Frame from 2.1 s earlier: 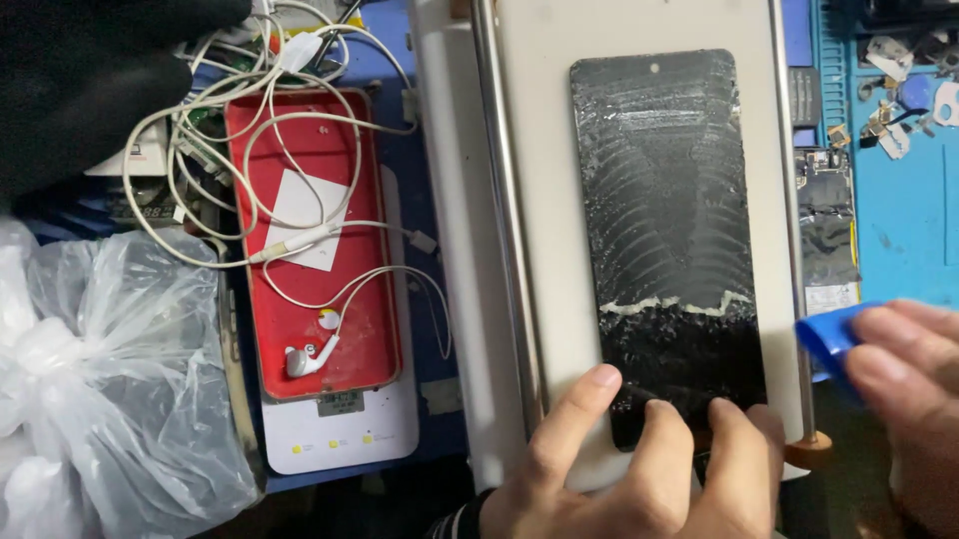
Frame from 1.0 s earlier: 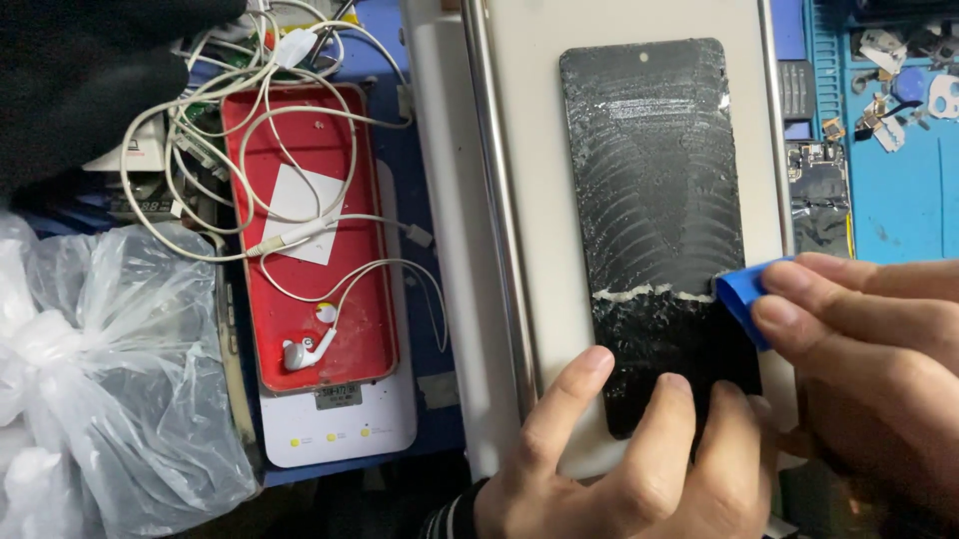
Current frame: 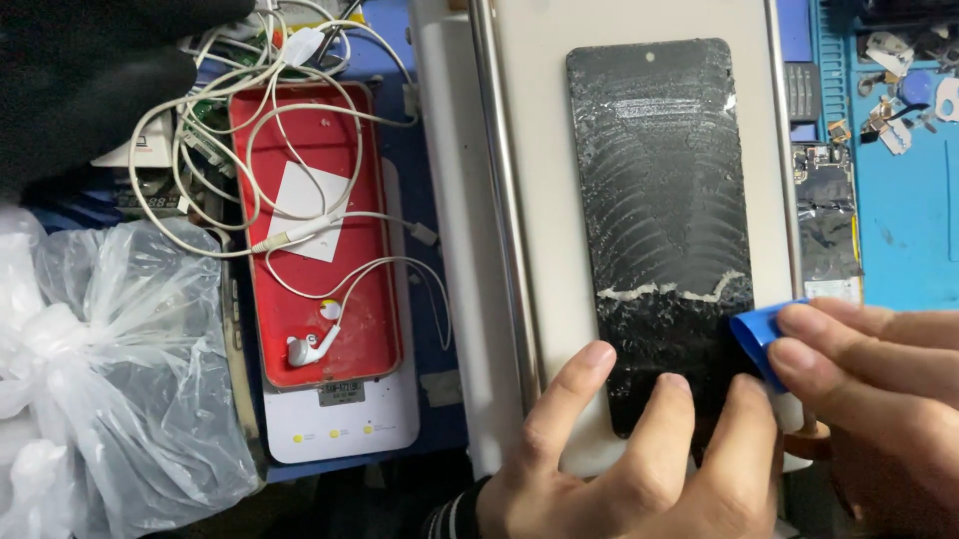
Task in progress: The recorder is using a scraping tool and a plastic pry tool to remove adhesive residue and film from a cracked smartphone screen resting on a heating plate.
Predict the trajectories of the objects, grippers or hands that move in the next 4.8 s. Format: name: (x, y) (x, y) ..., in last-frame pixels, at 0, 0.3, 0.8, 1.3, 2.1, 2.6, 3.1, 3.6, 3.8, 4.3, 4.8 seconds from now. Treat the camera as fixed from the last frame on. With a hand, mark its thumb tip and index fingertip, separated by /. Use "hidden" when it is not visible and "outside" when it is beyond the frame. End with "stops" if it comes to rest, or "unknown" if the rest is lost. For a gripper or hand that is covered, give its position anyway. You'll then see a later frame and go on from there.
blue plastic pry tool: (761, 337) (755, 336) (761, 347) (755, 342) (763, 342) (762, 318) (908, 355) (811, 379) (808, 336) (812, 344) (792, 314)
left hand: (731, 376)/(773, 382) (741, 383)/(777, 392) (743, 389)/(775, 400) (752, 393)/(768, 396) (743, 392)/(772, 400) (744, 394)/(771, 397) (794, 434)/(774, 429) (757, 457)/(752, 436) (729, 467)/(749, 462) (723, 461)/(748, 452) (728, 464)/(752, 447)
right hand: (751, 423)/(791, 356) (743, 420)/(783, 360) (748, 434)/(786, 362) (744, 422)/(785, 358) (755, 426)/(798, 361) (758, 413)/(804, 345) (897, 395)/(927, 336) (816, 408)/(809, 366) (819, 374)/(797, 332) (806, 374)/(780, 364) (804, 364)/(771, 335)

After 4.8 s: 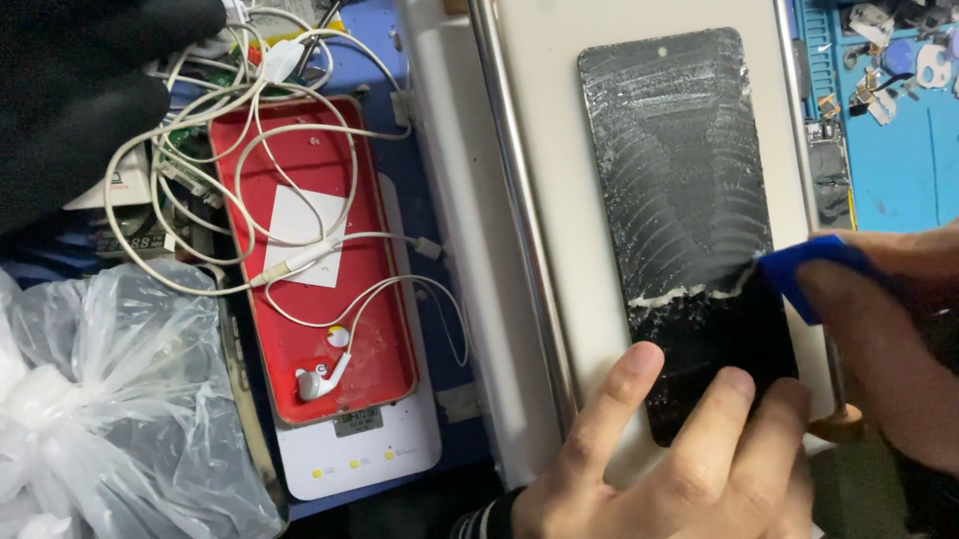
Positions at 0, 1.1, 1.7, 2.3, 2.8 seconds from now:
blue plastic pry tool: (806, 264) (901, 317) (832, 277) (827, 267) (826, 287)
left hand: (787, 429)/(812, 408) (811, 434)/(819, 429) (797, 413)/(809, 405) (817, 421)/(824, 412) (804, 405)/(834, 398)
right hand: (823, 313)/(785, 288) (848, 398)/(835, 336) (812, 370)/(794, 318) (800, 368)/(788, 322) (801, 354)/(801, 304)

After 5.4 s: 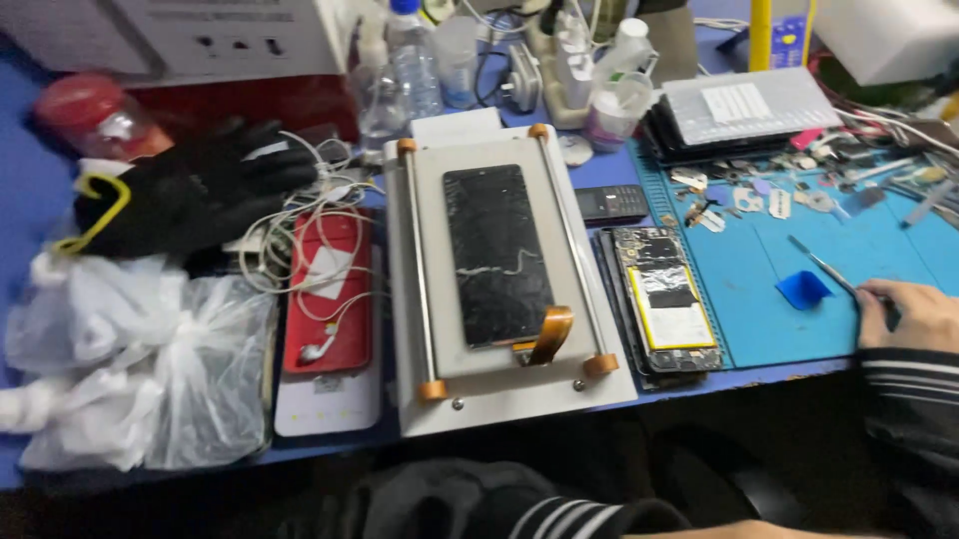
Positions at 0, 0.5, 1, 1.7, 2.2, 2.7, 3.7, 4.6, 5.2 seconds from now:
thin metal scraping tool: (829, 271) (841, 251) (884, 285) (730, 354) (717, 362) (735, 372) (752, 364) (745, 357) (738, 343)
right hand: (868, 296)/(871, 292) (872, 282)/(883, 274) (948, 347)/(886, 341) (781, 397)/(825, 388) (781, 408)/(737, 376) (790, 427)/(775, 385) (825, 428)/(802, 389) (779, 406)/(806, 408) (784, 410)/(786, 377)

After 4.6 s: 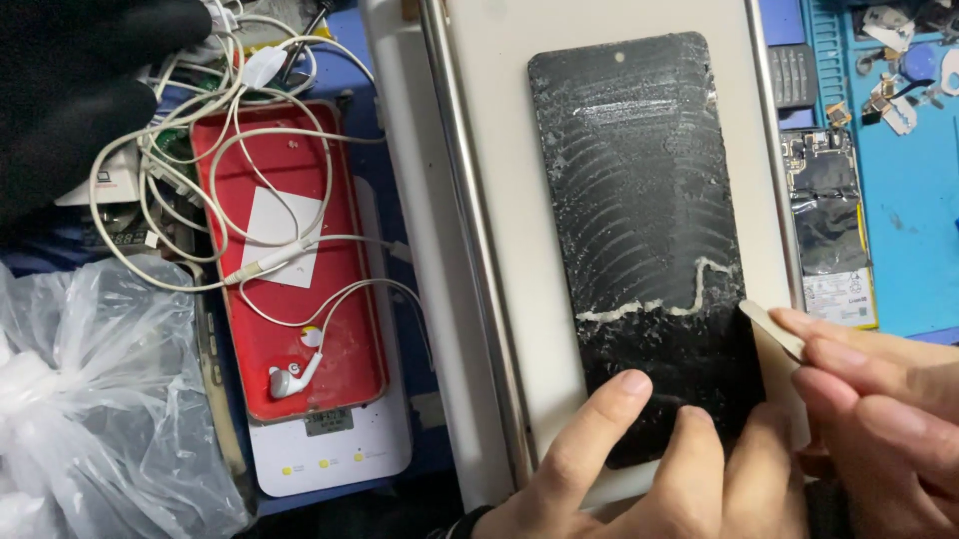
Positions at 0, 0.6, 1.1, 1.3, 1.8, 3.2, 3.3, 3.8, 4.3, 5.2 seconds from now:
thin metal scraping tool: (775, 331) (767, 318) (760, 332) (758, 301) (755, 285) (749, 278) (764, 327) (755, 320) (751, 297) (768, 319)
left hand: (764, 432)/(793, 419) (769, 435)/(786, 419) (761, 427)/(782, 413) (758, 427)/(780, 413) (754, 427)/(784, 412) (766, 430)/(782, 409) (748, 421)/(782, 402) (750, 421)/(780, 410) (757, 417)/(777, 403) (773, 422)/(795, 408)
right hand: (813, 385)/(845, 385) (819, 390)/(822, 355) (807, 356)/(863, 343) (813, 370)/(853, 360) (799, 352)/(867, 360) (806, 343)/(866, 340) (800, 376)/(872, 384) (798, 367)/(871, 375) (796, 347)/(849, 363) (810, 373)/(841, 347)

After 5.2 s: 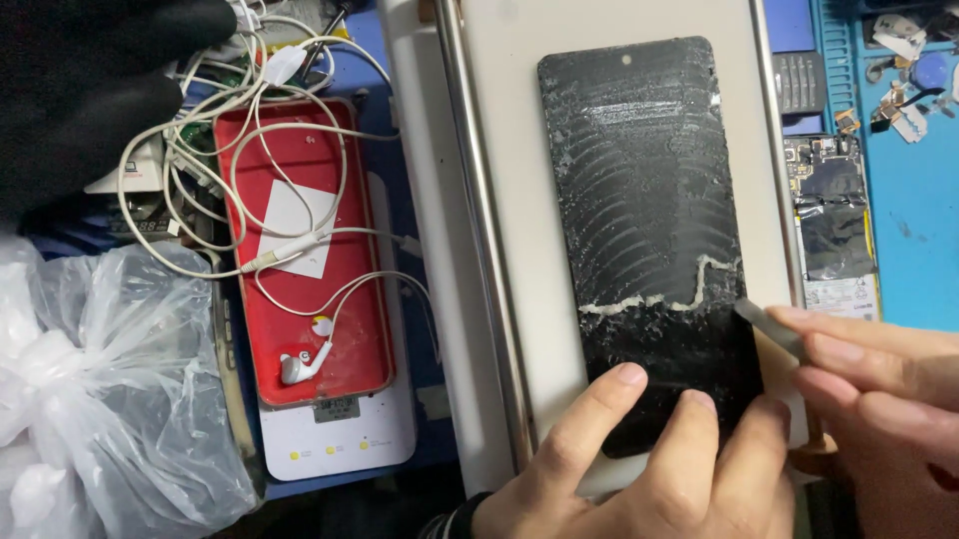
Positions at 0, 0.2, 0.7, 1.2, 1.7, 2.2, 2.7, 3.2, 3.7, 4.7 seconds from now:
thin metal scraping tool: (772, 328) (762, 300) (755, 284) (771, 297) (767, 326) (754, 303) (760, 292) (756, 295) (750, 279) (748, 284)
right hand: (813, 382)/(843, 357) (816, 355)/(884, 364) (805, 346)/(881, 355) (815, 360)/(855, 353) (813, 366)/(849, 374) (808, 353)/(863, 362) (810, 352)/(833, 353) (811, 349)/(831, 354) (798, 339)/(803, 362) (807, 341)/(805, 345)

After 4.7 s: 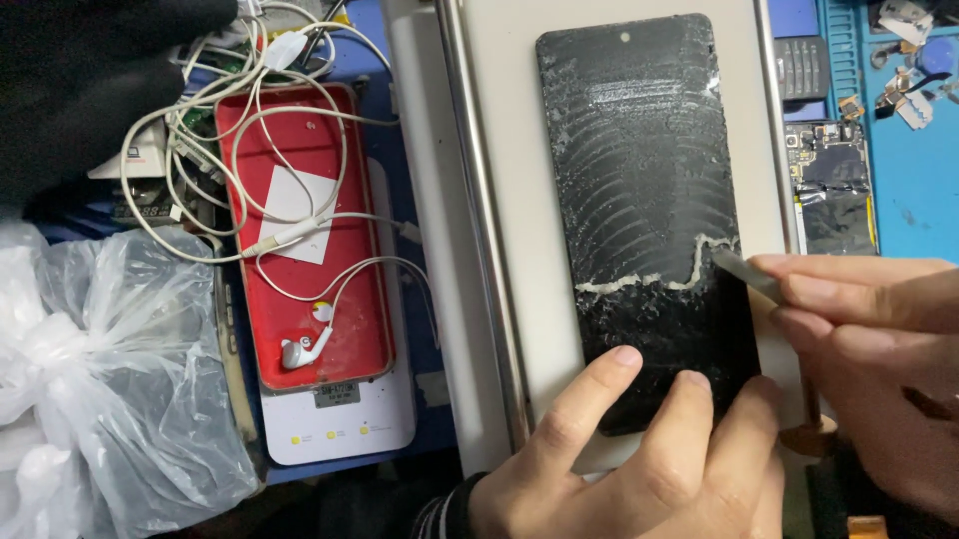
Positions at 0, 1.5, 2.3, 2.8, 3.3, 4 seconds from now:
left hand: (770, 415)/(788, 402) (797, 417)/(795, 404) (791, 418)/(785, 404) (788, 418)/(794, 406) stops
right hand: (807, 332)/(805, 336) (817, 330)/(833, 305) (806, 331)/(803, 318) (801, 338)/(821, 344) (804, 326)/(796, 310) (803, 337)/(805, 341)

